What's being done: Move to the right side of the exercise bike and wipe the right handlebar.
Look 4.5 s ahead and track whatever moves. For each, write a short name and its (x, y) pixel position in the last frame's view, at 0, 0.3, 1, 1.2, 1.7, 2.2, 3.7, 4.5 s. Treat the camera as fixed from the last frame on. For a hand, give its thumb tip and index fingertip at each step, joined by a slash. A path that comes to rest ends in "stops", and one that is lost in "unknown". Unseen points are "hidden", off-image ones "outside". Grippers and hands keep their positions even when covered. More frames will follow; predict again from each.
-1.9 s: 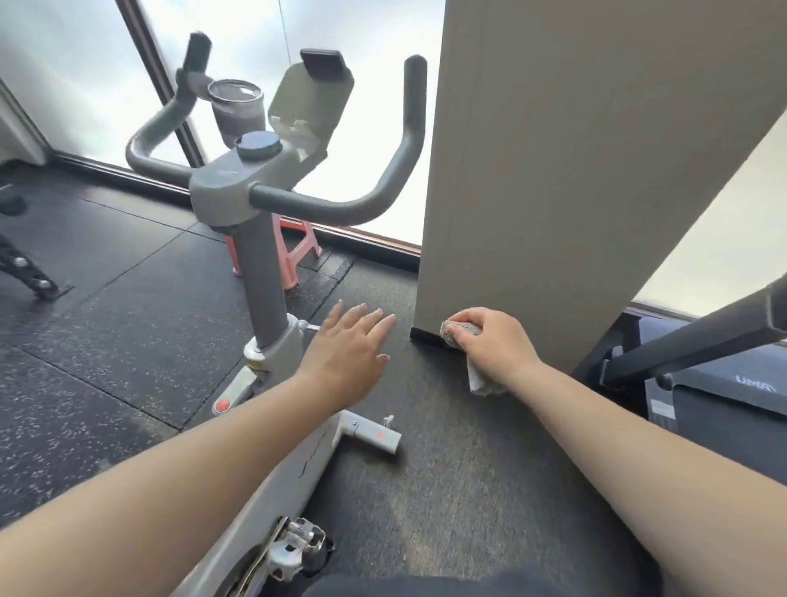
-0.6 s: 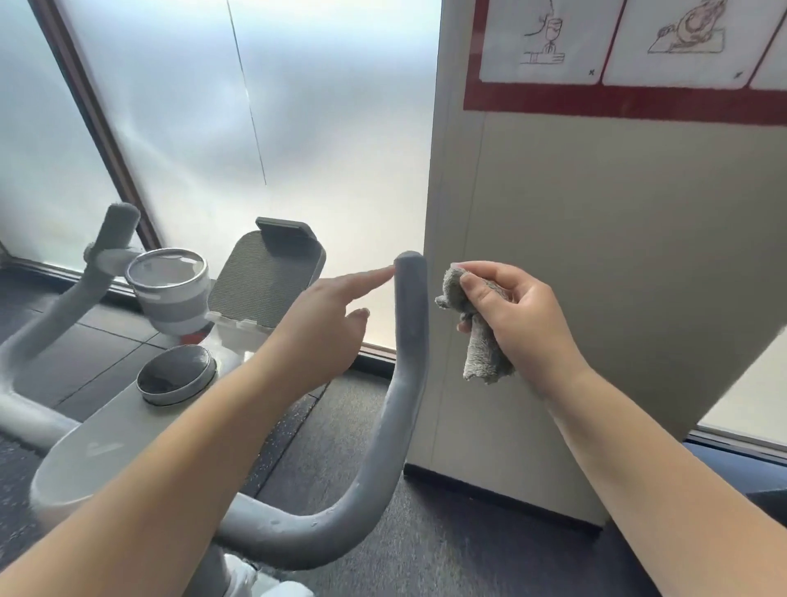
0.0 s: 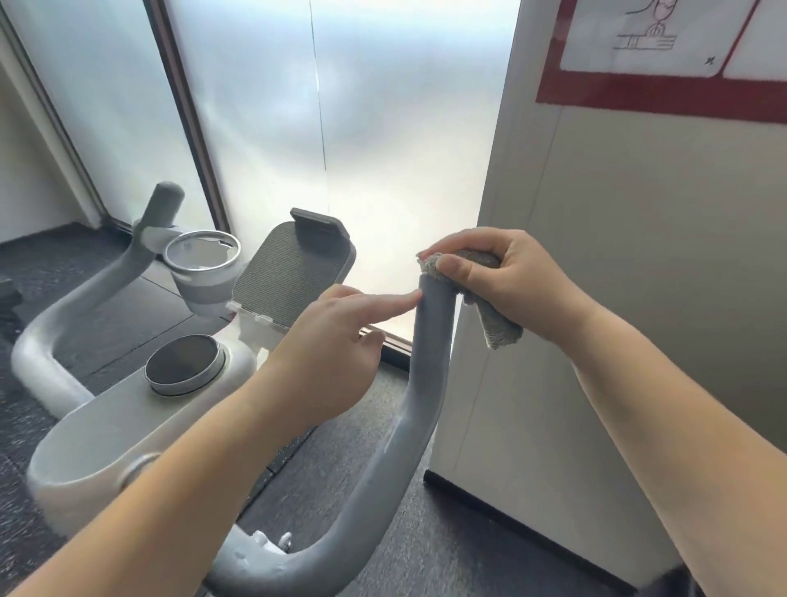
small gray towel: (483, 295) (492, 305) (475, 315) (473, 332) (465, 396) (449, 466) outside (124, 594)
left hand: (378, 327)/(427, 283) (377, 329)/(425, 284) (380, 335)/(429, 287) (374, 332)/(425, 292) (360, 379)/(420, 353) (310, 398)/(354, 375) (86, 496)/(137, 444) (83, 510)/(131, 447)
right hand: (438, 257)/(424, 258) (458, 276)/(447, 268) (454, 256)/(438, 262) (462, 272)/(449, 283) (454, 334)/(449, 343) (446, 389)/(437, 405) outside (153, 514)/(174, 500)

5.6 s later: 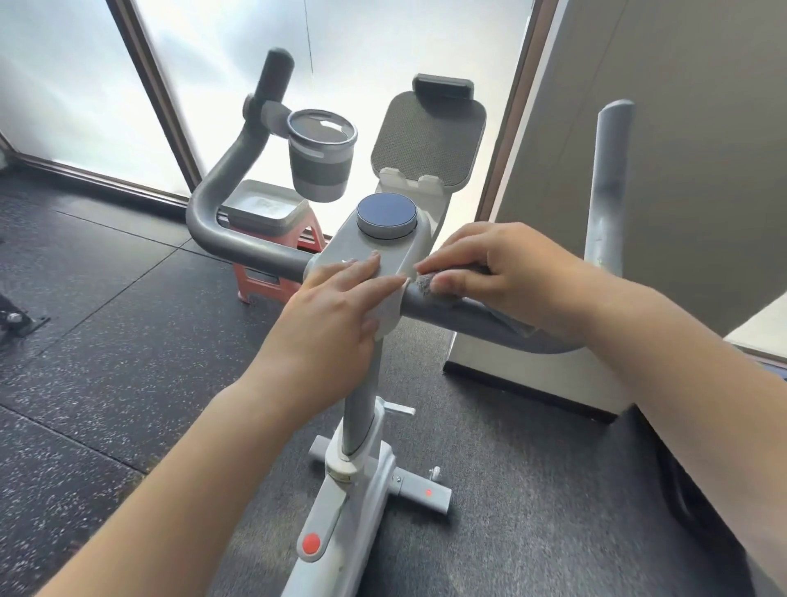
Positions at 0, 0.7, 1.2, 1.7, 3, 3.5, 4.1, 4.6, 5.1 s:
small gray towel: (457, 282) (456, 290) (527, 310) (603, 322) (622, 186) (631, 135) (634, 246) (678, 249) (508, 277)
left hand: (361, 320)/(398, 270) (363, 321)/(394, 274) (428, 330)/(441, 290) (490, 332)/(498, 305) (601, 336)/(581, 306) (601, 335)/(581, 305) (602, 337)/(579, 307) (537, 293)/(532, 267) (402, 269)/(414, 241)
right hand: (428, 287)/(414, 272) (425, 312)/(435, 302) (503, 331)/(501, 321) (586, 335)/(573, 327) (633, 183)/(612, 186) (639, 135)/(615, 136) (621, 250)/(606, 242) (638, 220)/(630, 205) (452, 257)/(450, 263)

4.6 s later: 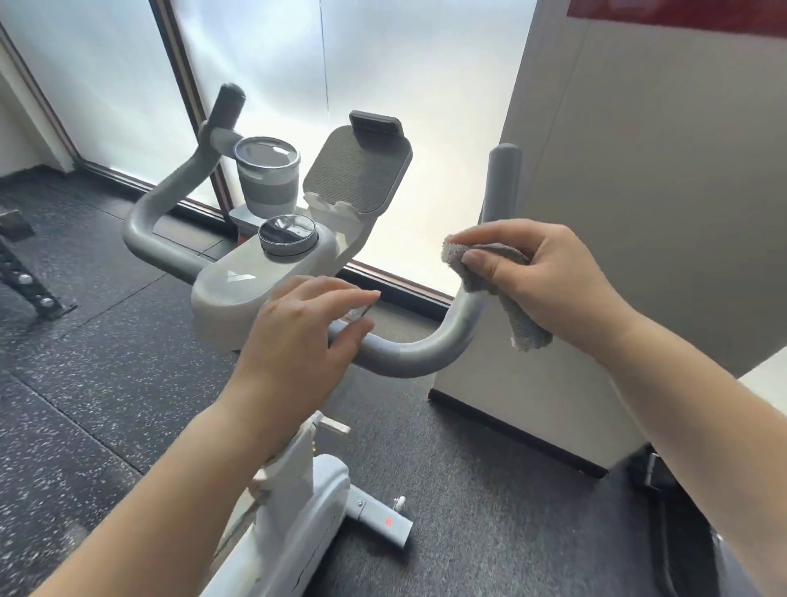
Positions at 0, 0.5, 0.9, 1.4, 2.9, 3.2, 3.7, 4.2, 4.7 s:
small gray towel: (498, 286) (372, 300) (341, 303) (359, 306) (481, 283) (496, 256) (492, 241) (467, 191) (521, 153)
left hand: (367, 315)/(375, 291) (270, 283)/(286, 258) (275, 268)/(293, 267) (280, 280)/(299, 275) (369, 324)/(381, 328) (395, 315)/(406, 318) (457, 321)/(457, 305) stops
right hand: (464, 254)/(452, 239) (319, 277)/(322, 282) (284, 280)/(307, 291) (296, 305)/(314, 297) (431, 305)/(412, 310) (438, 286)/(430, 288) (463, 251)/(477, 236) (477, 184)/(487, 182) (479, 157)/(478, 170)

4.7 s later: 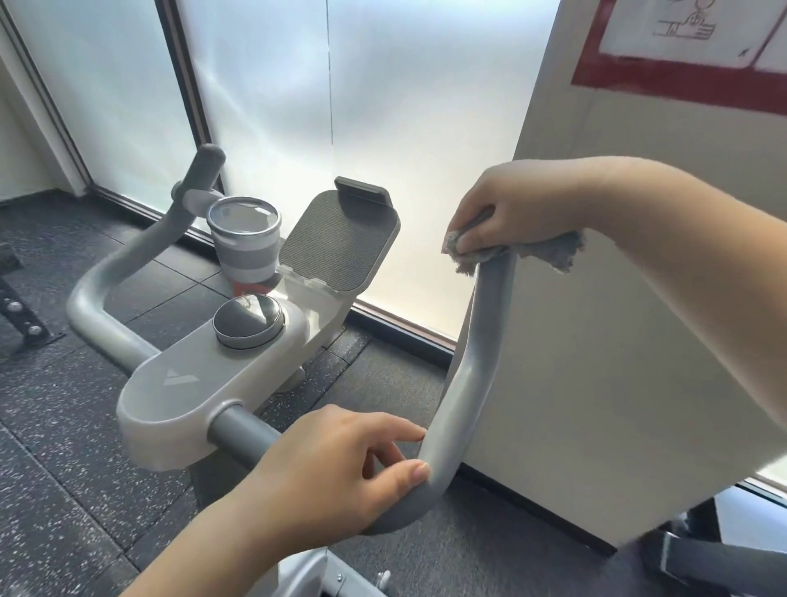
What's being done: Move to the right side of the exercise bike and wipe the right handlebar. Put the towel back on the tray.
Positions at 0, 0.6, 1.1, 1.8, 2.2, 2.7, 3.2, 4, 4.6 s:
small gray towel: (516, 251) (533, 250) (522, 313) (500, 406) (478, 471) (422, 564) outside outside outside
left hand: (430, 471)/(435, 430) (431, 463)/(433, 432) (431, 467)/(432, 437) (428, 478)/(436, 438) (410, 516)/(417, 464) (361, 540)/(376, 477) (334, 526)/(362, 479) outside outside
right hand: (467, 255)/(467, 262) (504, 221)/(478, 221) (486, 270)/(463, 272) (484, 341)/(446, 349) (480, 386)/(428, 400) (455, 464)/(396, 454) (451, 504)/(397, 512) outside outside

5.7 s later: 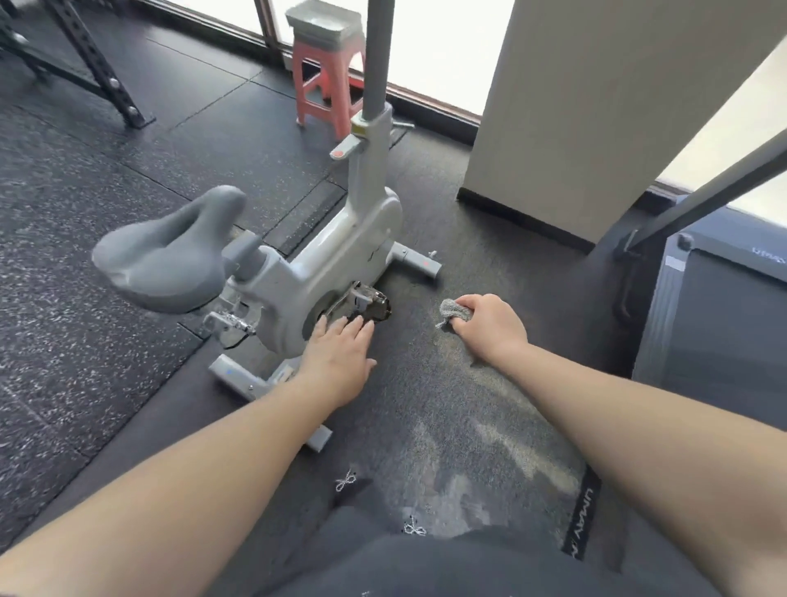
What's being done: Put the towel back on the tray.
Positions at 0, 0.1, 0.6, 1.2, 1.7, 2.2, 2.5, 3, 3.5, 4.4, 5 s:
small gray towel: (455, 314) (433, 324) (236, 419) (14, 447) outside outside outside (66, 121) (108, 81) (180, 19) outside
left hand: (375, 353)/(371, 314) (353, 373)/(347, 331) (127, 490)/(120, 436) outside outside outside outside outside (40, 42)/(51, 27) outside outside
right hand: (456, 318)/(447, 309) (430, 330)/(424, 321) (221, 420)/(233, 401) outside/(20, 427) outside outside outside (54, 111)/(72, 116) (99, 69)/(117, 76) outside/(187, 15) outside

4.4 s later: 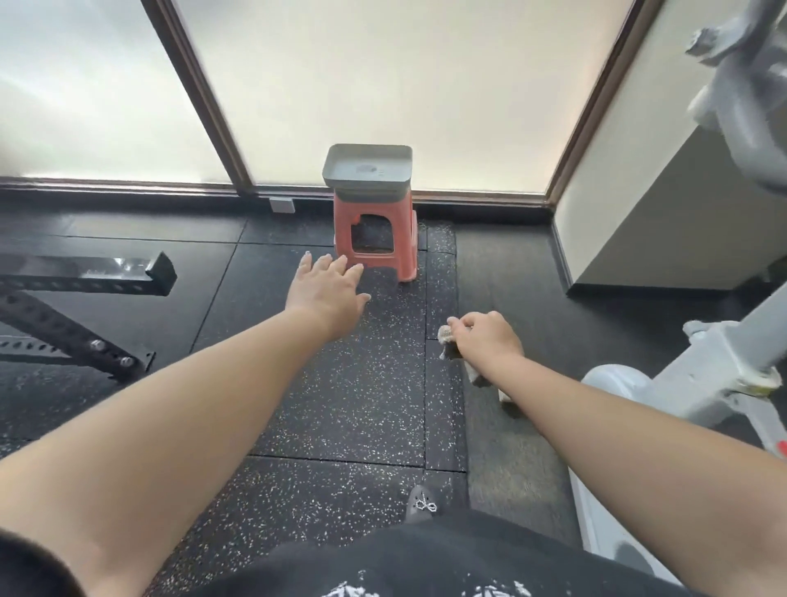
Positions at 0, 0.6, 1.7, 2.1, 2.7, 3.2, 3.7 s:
small gray towel: (457, 348) (402, 235) (373, 96) (361, 90) (363, 113) (369, 158) (369, 167)
left hand: (368, 290)/(359, 258) (331, 188)/(329, 167) (376, 74)/(375, 83) (358, 69)/(359, 76) (360, 111)/(358, 103) (366, 159)/(370, 150) (368, 178)/(366, 158)
right hand: (450, 318)/(452, 332) (400, 211)/(406, 213) (373, 74)/(371, 86) (356, 93)/(363, 94) (367, 116)/(370, 110) (369, 165)/(373, 160) (369, 174)/(377, 159)

